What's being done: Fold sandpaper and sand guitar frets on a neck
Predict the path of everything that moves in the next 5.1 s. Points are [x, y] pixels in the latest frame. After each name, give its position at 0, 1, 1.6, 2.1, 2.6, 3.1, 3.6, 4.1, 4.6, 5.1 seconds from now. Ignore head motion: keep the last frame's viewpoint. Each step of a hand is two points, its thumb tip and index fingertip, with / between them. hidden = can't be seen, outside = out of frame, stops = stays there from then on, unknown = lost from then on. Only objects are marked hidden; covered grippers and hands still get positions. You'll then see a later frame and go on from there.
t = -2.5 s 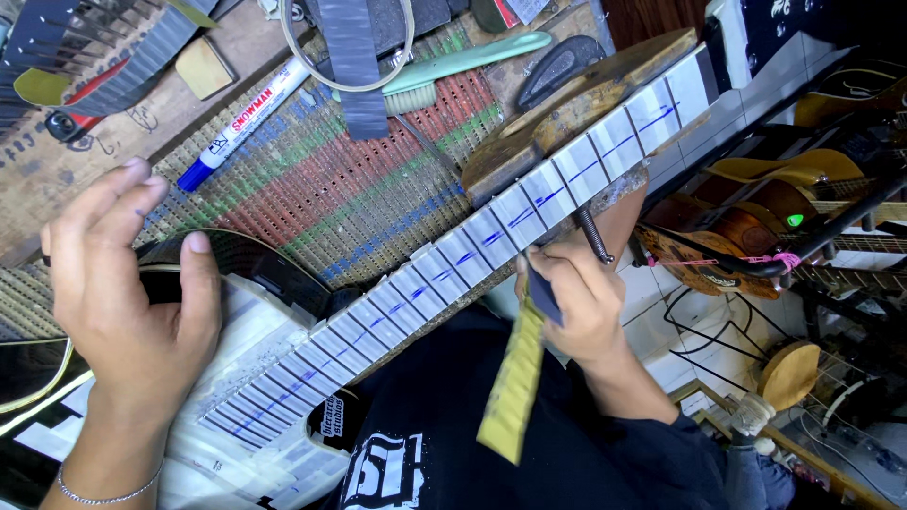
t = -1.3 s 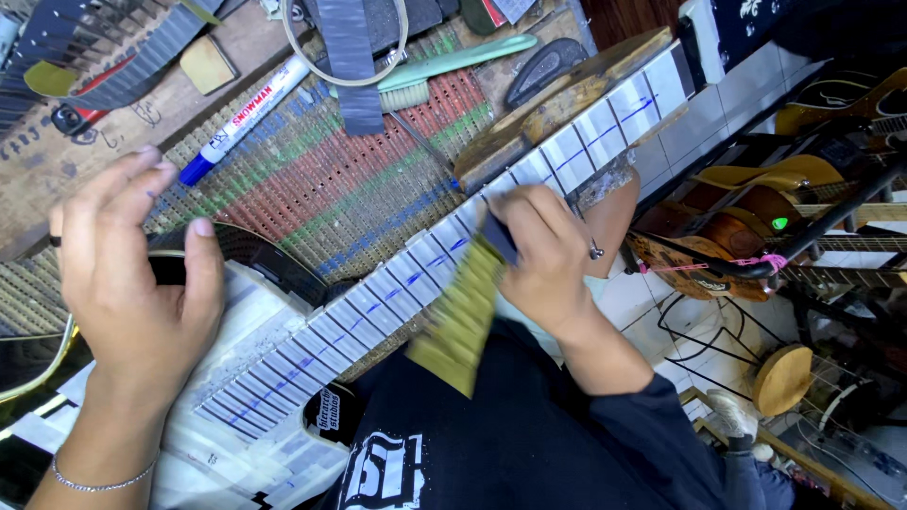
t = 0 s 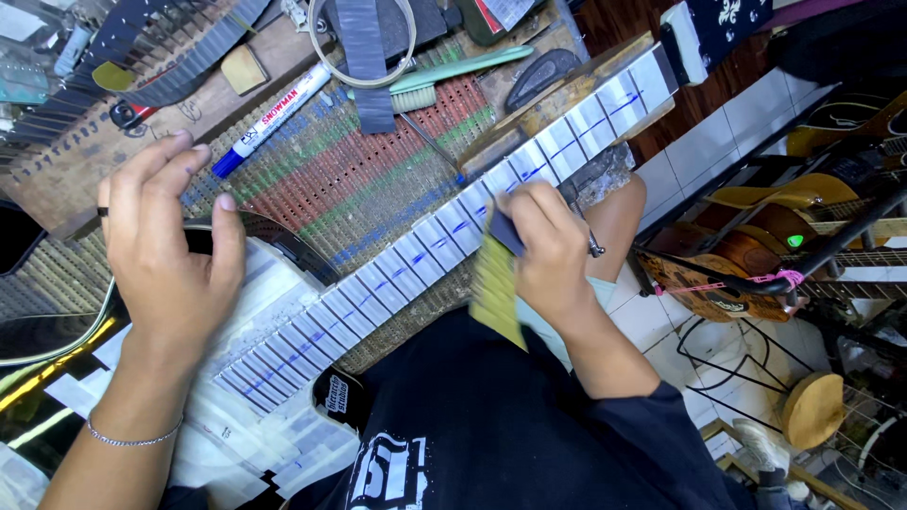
grey and yellow sandpaper strip: [496, 278] [537, 286] [476, 235] [552, 233] [540, 232] [537, 256] [538, 316] [467, 252] [513, 269] [621, 312]
left hand: [217, 189]/[201, 148] [218, 187]/[202, 147] [219, 190]/[204, 150] [219, 193]/[204, 151] [216, 195]/[203, 151] [217, 191]/[201, 149] [215, 187]/[200, 146] [221, 188]/[204, 147] [216, 194]/[202, 153] [312, 278]/[317, 256]
right hand: [520, 219]/[508, 217] [500, 214]/[504, 217] [476, 183]/[483, 201] [477, 186]/[487, 203] [482, 188]/[501, 215] [509, 224]/[515, 218] [501, 212]/[512, 222] [476, 182]/[491, 194] [503, 209]/[510, 223] [534, 293]/[533, 294]

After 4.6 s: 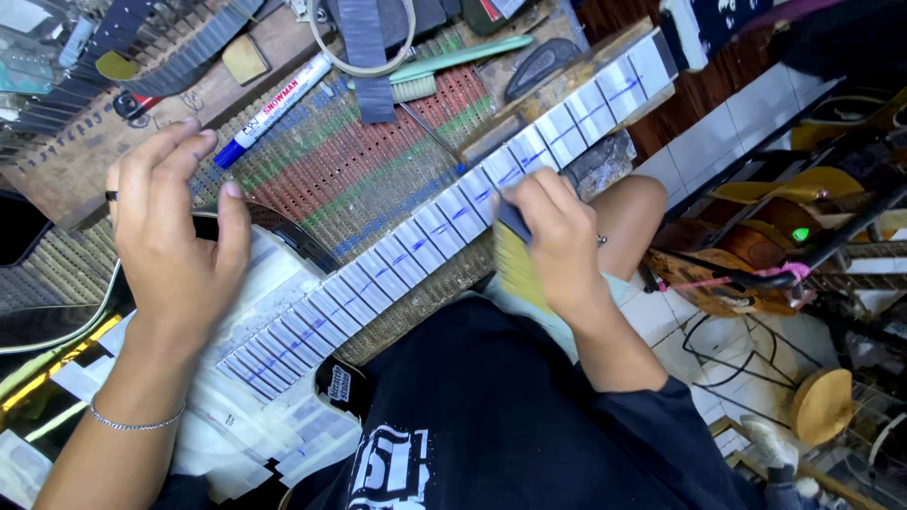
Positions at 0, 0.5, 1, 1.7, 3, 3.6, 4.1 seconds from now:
grey and yellow sandpaper strip: [516, 258] [625, 302] [640, 319] [727, 360] [598, 356] [592, 346] [608, 344]
left hand: [222, 181]/[209, 140] [317, 258]/[321, 234] unknown
right hand: [505, 198]/[513, 212] [537, 284]/[536, 285] [555, 301]/[552, 302] [677, 315]/[663, 315] [529, 359]/[539, 316] [564, 216]/[594, 173] [614, 183]/[653, 135]

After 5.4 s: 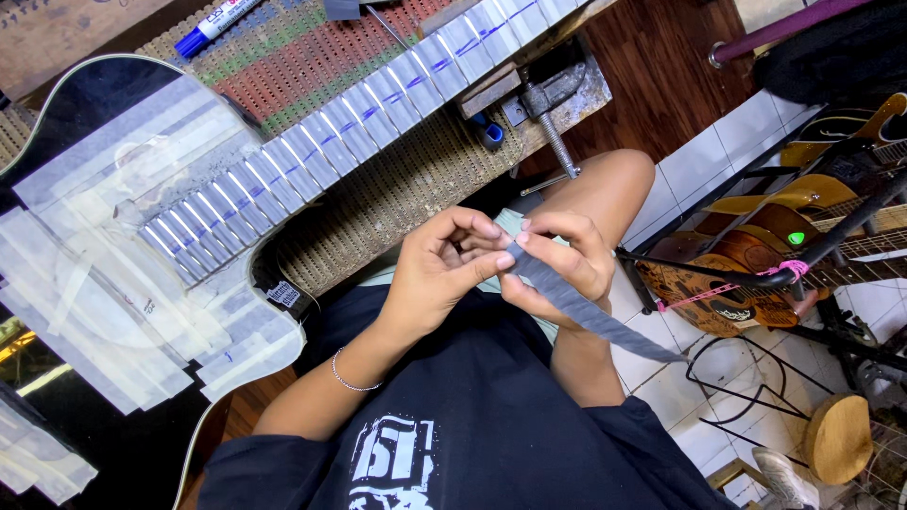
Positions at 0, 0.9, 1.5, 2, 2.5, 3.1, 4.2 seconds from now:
grey and yellow sandpaper strip: [584, 307] [575, 240] [608, 245] [605, 246] [568, 218] [639, 240] [609, 219]
left hand: [508, 258]/[495, 231] [512, 249]/[484, 197] [510, 247]/[495, 202] [510, 255]/[481, 224] [505, 281]/[517, 288] [512, 257]/[496, 196] [509, 248]/[505, 218]
right hand: [500, 268]/[520, 235] [515, 262]/[508, 217] [543, 222]/[533, 233] [520, 255]/[524, 230] [540, 255]/[522, 247] [528, 235]/[522, 240] [515, 242]/[515, 239]

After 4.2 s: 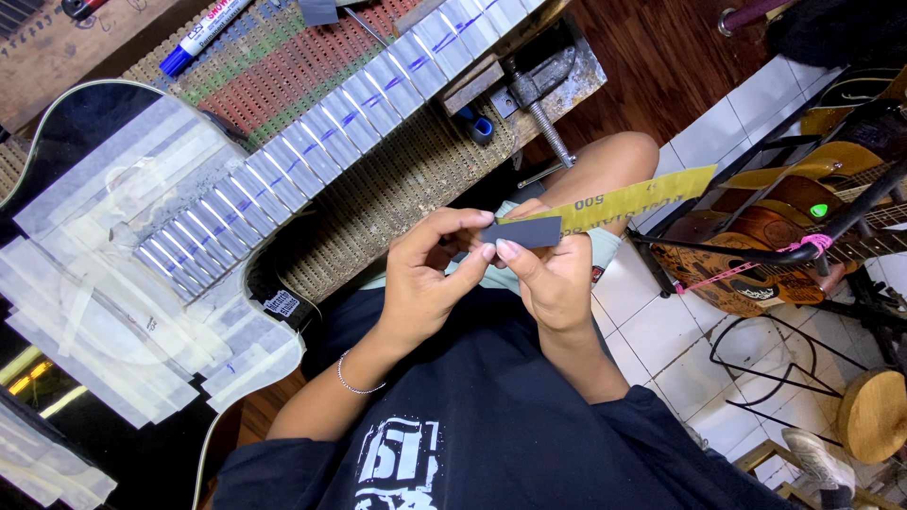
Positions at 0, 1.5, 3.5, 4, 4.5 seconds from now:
grey and yellow sandpaper strip: [595, 211] [596, 218] [660, 131] [537, 114] [496, 104]
left hand: [494, 248]/[488, 217] [499, 251]/[474, 197] unknown
right hand: [501, 240]/[502, 237] [524, 241]/[511, 225] [554, 89]/[561, 81] [474, 36]/[474, 36] [462, 26]/[468, 27]

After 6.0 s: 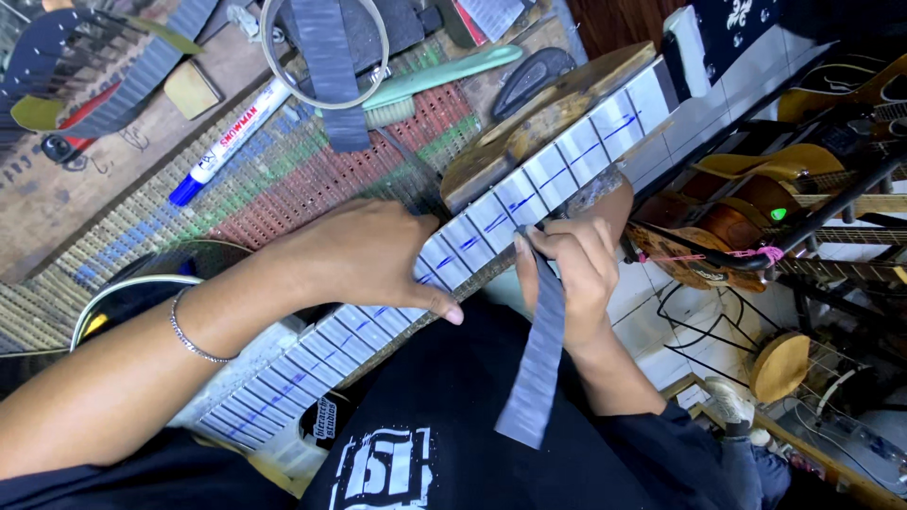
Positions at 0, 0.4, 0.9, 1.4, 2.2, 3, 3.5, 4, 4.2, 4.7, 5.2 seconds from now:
grey and yellow sandpaper strip: [543, 340] [533, 335] [520, 335] [503, 330] [533, 337] [490, 290] [513, 319] [531, 331] [497, 309] [470, 279] [442, 242]
left hand: [460, 318]/[418, 245] [456, 323]/[415, 258] [458, 322]/[416, 256] [458, 328]/[412, 266] [455, 332]/[417, 270] [442, 318]/[414, 273] [453, 324]/[411, 272] [452, 329]/[413, 274] [454, 331]/[414, 275] [456, 334]/[420, 274] [433, 285]/[422, 272]
right hand: [517, 236]/[523, 238] [514, 228]/[523, 234] [526, 222]/[520, 228] [518, 223]/[520, 233] [517, 234]/[523, 241] [515, 200]/[512, 218] [498, 223]/[516, 237] [506, 232]/[520, 242] [502, 211]/[518, 220] [493, 209]/[510, 211] [483, 208]/[509, 219]

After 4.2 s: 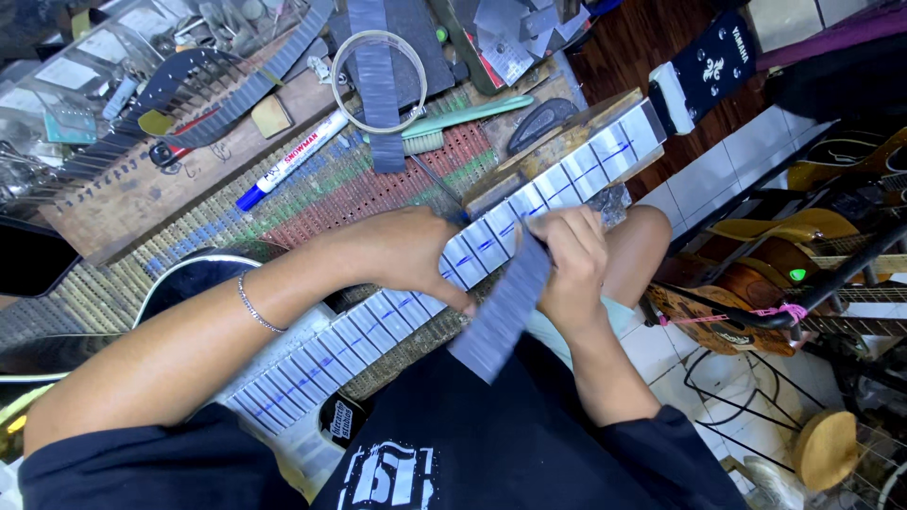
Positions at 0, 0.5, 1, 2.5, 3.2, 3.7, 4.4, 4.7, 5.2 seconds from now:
grey and yellow sandpaper strip: [510, 300] [487, 273] [464, 239] [581, 299] [513, 291] [535, 313] [495, 278] [473, 240] [497, 277]
left hand: [471, 314]/[438, 271] [473, 315]/[443, 270] [454, 279]/[445, 271] [475, 309]/[443, 260] [463, 297]/[441, 262] [469, 317]/[436, 268] [473, 309]/[443, 272] [457, 302]/[442, 268] [464, 294]/[443, 265]
right hand: [517, 212]/[531, 222] [509, 210]/[523, 215] [501, 210]/[523, 222] [532, 236]/[529, 234] [518, 224]/[533, 237] [530, 234]/[531, 247] [508, 218]/[522, 230] [497, 204]/[516, 216] [507, 214]/[525, 229]

